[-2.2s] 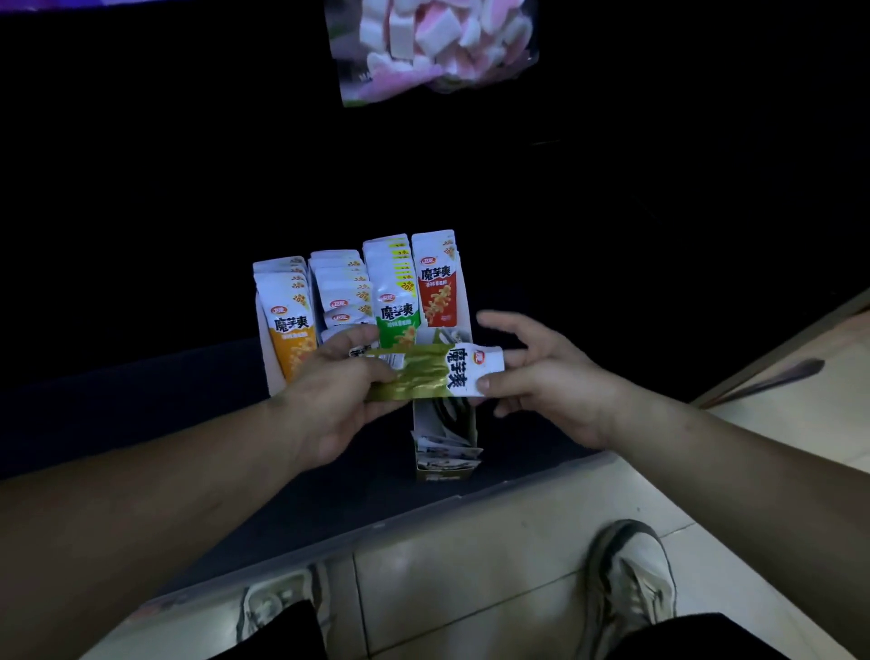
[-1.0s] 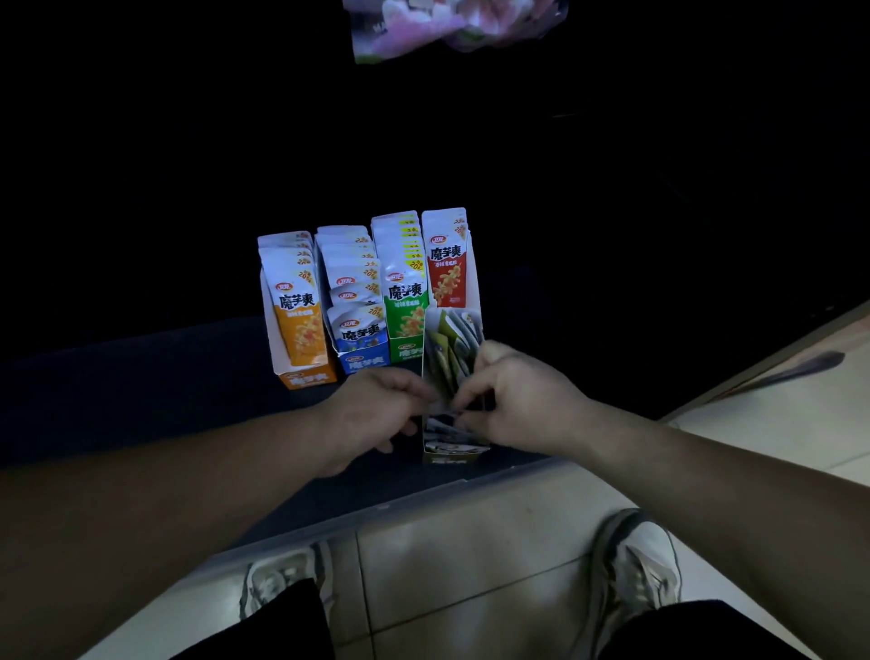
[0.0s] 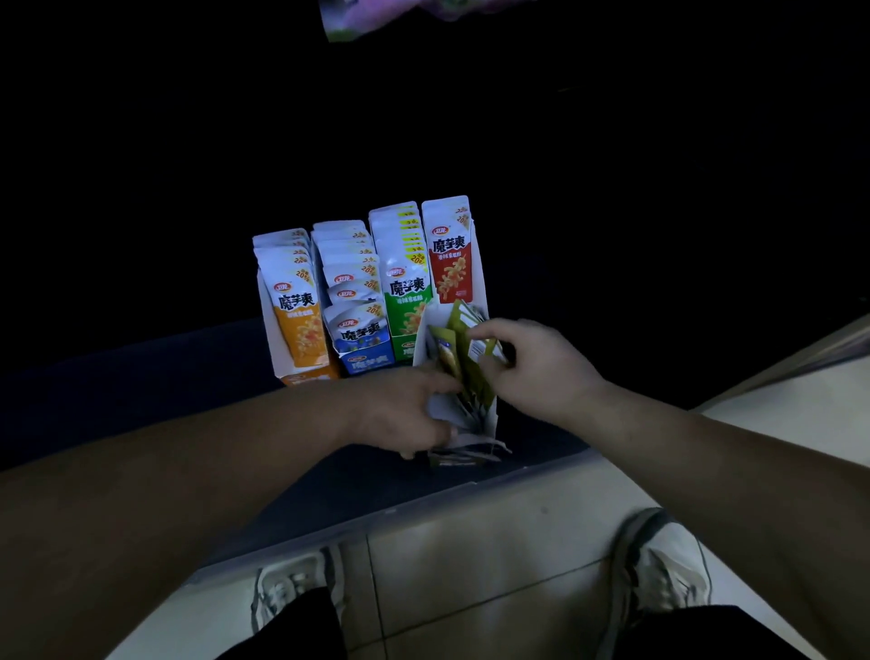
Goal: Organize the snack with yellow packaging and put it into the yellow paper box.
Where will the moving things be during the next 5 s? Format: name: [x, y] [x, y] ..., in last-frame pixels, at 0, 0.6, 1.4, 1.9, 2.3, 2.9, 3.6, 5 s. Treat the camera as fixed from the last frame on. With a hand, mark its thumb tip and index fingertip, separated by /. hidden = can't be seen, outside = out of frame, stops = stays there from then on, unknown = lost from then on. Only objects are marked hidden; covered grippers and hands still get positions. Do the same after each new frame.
yellow snack packet: hidden hidden hidden [430, 374] [411, 374] [430, 309] [447, 330] [438, 315]
yellow snack packet: hidden [462, 356] [460, 347] [464, 349] [466, 355] [469, 366] [475, 322] [486, 265]
left hand: [458, 428]/[465, 376] [466, 437]/[460, 360] [495, 379]/[470, 388] [439, 345]/[437, 350] [409, 380]/[416, 357] [422, 318]/[405, 334] [459, 353]/[440, 354] [426, 278]/[421, 250]
right hand: [477, 356]/[466, 328] [461, 345]/[460, 345] [461, 340]/[465, 342] [464, 322]/[466, 322] [478, 319]/[481, 325] [492, 318]/[495, 324] [485, 294]/[490, 300] [479, 313]/[469, 295]

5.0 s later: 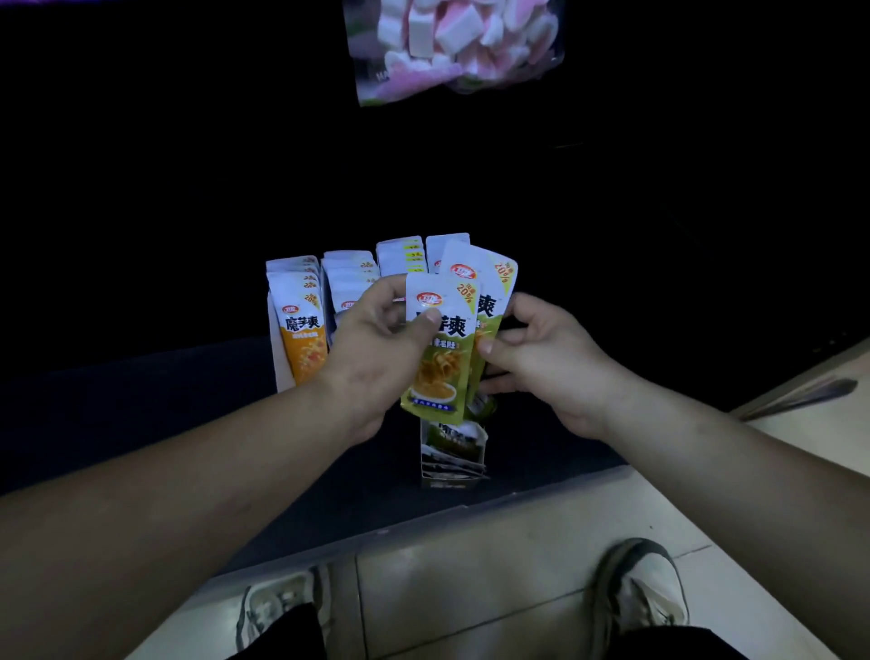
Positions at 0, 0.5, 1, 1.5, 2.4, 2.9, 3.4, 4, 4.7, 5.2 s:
yellow snack packet: [440, 346] [442, 336] [458, 403] hidden hidden hidden hidden hidden hidden hidden
yellow snack packet: [487, 302] [421, 259] [477, 349] hidden hidden hidden hidden hidden hidden hidden
pair of yellow snack packets: hidden hidden hidden hidden [461, 391] [460, 409] [442, 391] [438, 377] [479, 355] [487, 357]
left hand: [431, 311]/[427, 285] [427, 318]/[423, 291] [449, 389]/[459, 366] [422, 425]/[439, 423] [454, 417]/[437, 455] [429, 359]/[438, 385] [421, 391]/[427, 367] [387, 392]/[417, 371] [415, 410]/[432, 376] [430, 418]/[450, 359]
right hand: [478, 346]/[470, 328] [505, 380]/[477, 379] [495, 369]/[479, 376] [486, 395]/[468, 378] [467, 388]/[483, 373] [474, 403]/[466, 403] [479, 372]/[495, 359] [464, 346]/[482, 374] [493, 354]/[492, 346] [506, 353]/[503, 324]

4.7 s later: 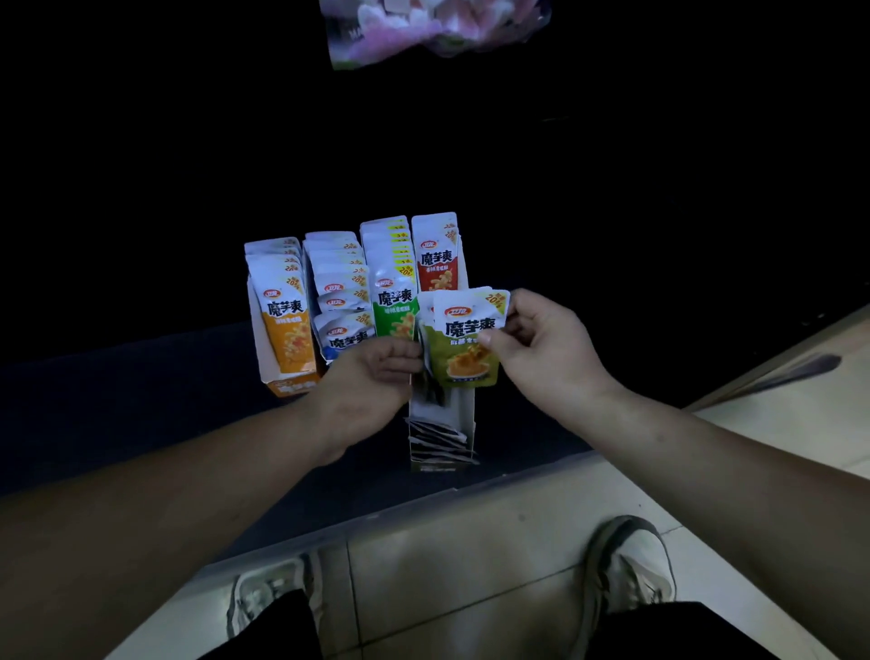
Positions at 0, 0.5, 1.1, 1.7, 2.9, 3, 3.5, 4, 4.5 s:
pair of yellow snack packets: [466, 336] [474, 338] [465, 353] [446, 391] hidden hidden hidden hidden hidden
stack of yellow snack packets: hidden hidden hidden [433, 345] [442, 356] [442, 355] [462, 312] [436, 372] [418, 353]
left hand: [402, 393]/[419, 359] [417, 401]/[437, 341] [408, 365]/[415, 367] [427, 395]/[426, 361] [420, 408]/[433, 417] [420, 409]/[428, 420] [404, 265]/[428, 328] [447, 328]/[425, 277] [384, 312]/[391, 261]
right hand: [480, 335]/[479, 326] [494, 334]/[490, 303] [483, 349]/[483, 333] [460, 390]/[455, 380] [452, 349]/[474, 362] [453, 343]/[470, 357] [474, 310]/[494, 325] [471, 285]/[504, 271] [474, 358]/[488, 306]

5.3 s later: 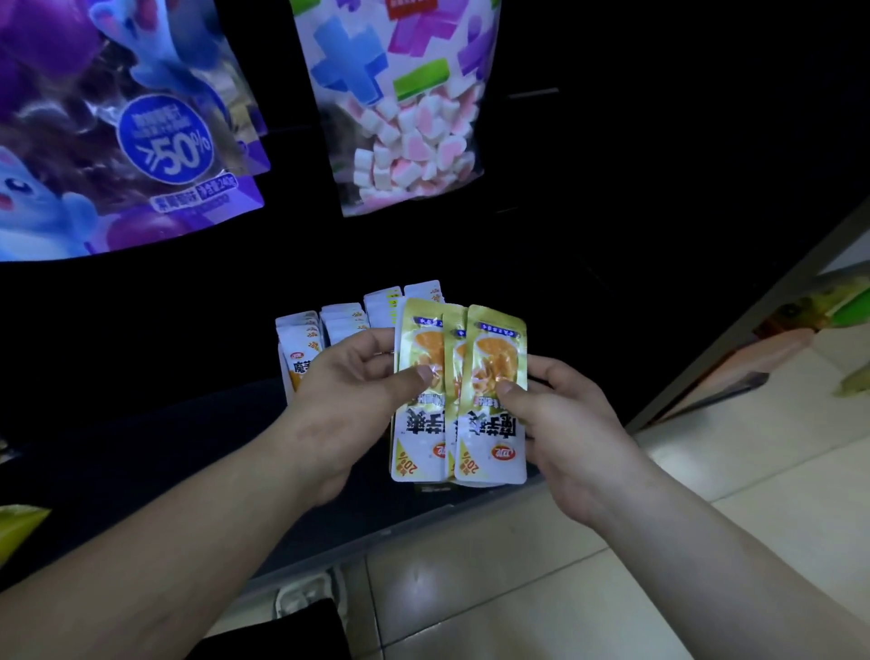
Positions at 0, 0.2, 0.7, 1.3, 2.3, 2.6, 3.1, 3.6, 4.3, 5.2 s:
stack of yellow snack packets: [459, 393] [472, 391] [490, 374] [448, 422] [456, 407] [475, 391] [481, 383] [469, 400] [468, 403] [448, 438]
left hand: [429, 373]/[427, 350] [450, 365]/[442, 346] [390, 385]/[423, 360] [423, 384]/[429, 336] [450, 384]/[445, 356] [452, 387]/[473, 361] [438, 352]/[452, 351] [398, 434]/[440, 332] [433, 387]/[440, 368] [421, 412]/[417, 401]
right hand: [499, 384]/[499, 363] [502, 384]/[499, 362] [527, 371]/[519, 352] [487, 400]/[478, 396] [489, 379]/[499, 331] [508, 372]/[512, 341] [525, 365]/[532, 330] [503, 386]/[507, 328] [499, 381]/[499, 338] [482, 419]/[477, 395]

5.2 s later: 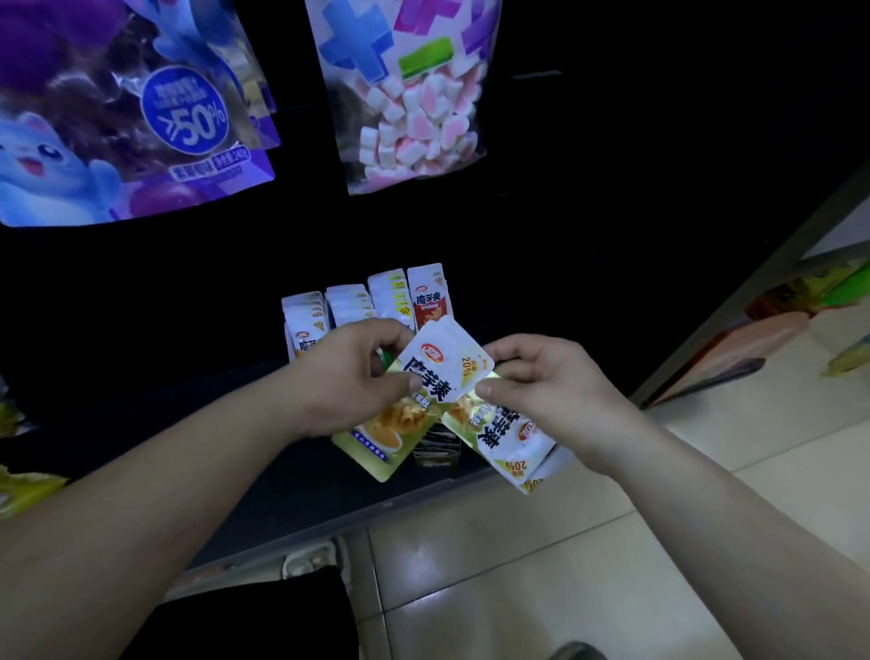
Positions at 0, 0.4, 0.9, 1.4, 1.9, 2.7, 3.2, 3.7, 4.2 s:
stack of yellow snack packets: [449, 406] [440, 436] [432, 394] [454, 406] [474, 394] [477, 383] [470, 378] [471, 386] [451, 386]
left hand: [423, 380]/[420, 370] [429, 413]/[444, 369] [416, 374]/[409, 344] [446, 387]/[450, 334] [466, 376]/[462, 346] [458, 371]/[468, 369] [443, 370]/[450, 362] [449, 367]/[477, 376] [438, 376]/[448, 334]
right hand: [481, 387]/[476, 365] [480, 413]/[462, 367] [484, 390]/[488, 386] [488, 351]/[479, 353] [478, 381]/[497, 322] [495, 345]/[486, 341] [491, 366]/[493, 345] [474, 362]/[464, 333] [455, 359]/[505, 283]

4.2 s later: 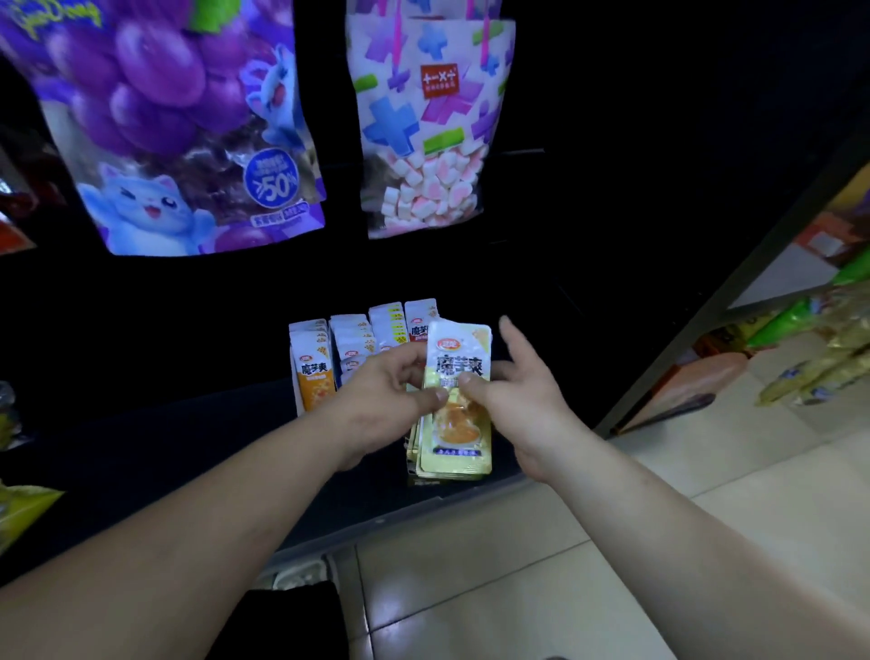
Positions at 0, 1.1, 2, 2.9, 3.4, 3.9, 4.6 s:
yellow paper display box: [419, 475] [419, 475] [430, 420] [484, 406] [507, 386] [479, 358] [460, 341]
stack of yellow snack packets: [455, 400] [426, 409] [432, 384] hidden hidden hidden hidden
left hand: [447, 390]/[455, 357] [406, 427]/[411, 386] [425, 436]/[416, 389] [475, 463]/[459, 392] [472, 438]/[487, 377] [440, 410]/[432, 370] [425, 410]/[415, 377]
right hand: [459, 377]/[500, 317] [434, 411]/[421, 379] [439, 422]/[451, 393] [470, 444]/[485, 395] [491, 425]/[517, 380] [474, 390]/[493, 353] [465, 406]/[469, 361]

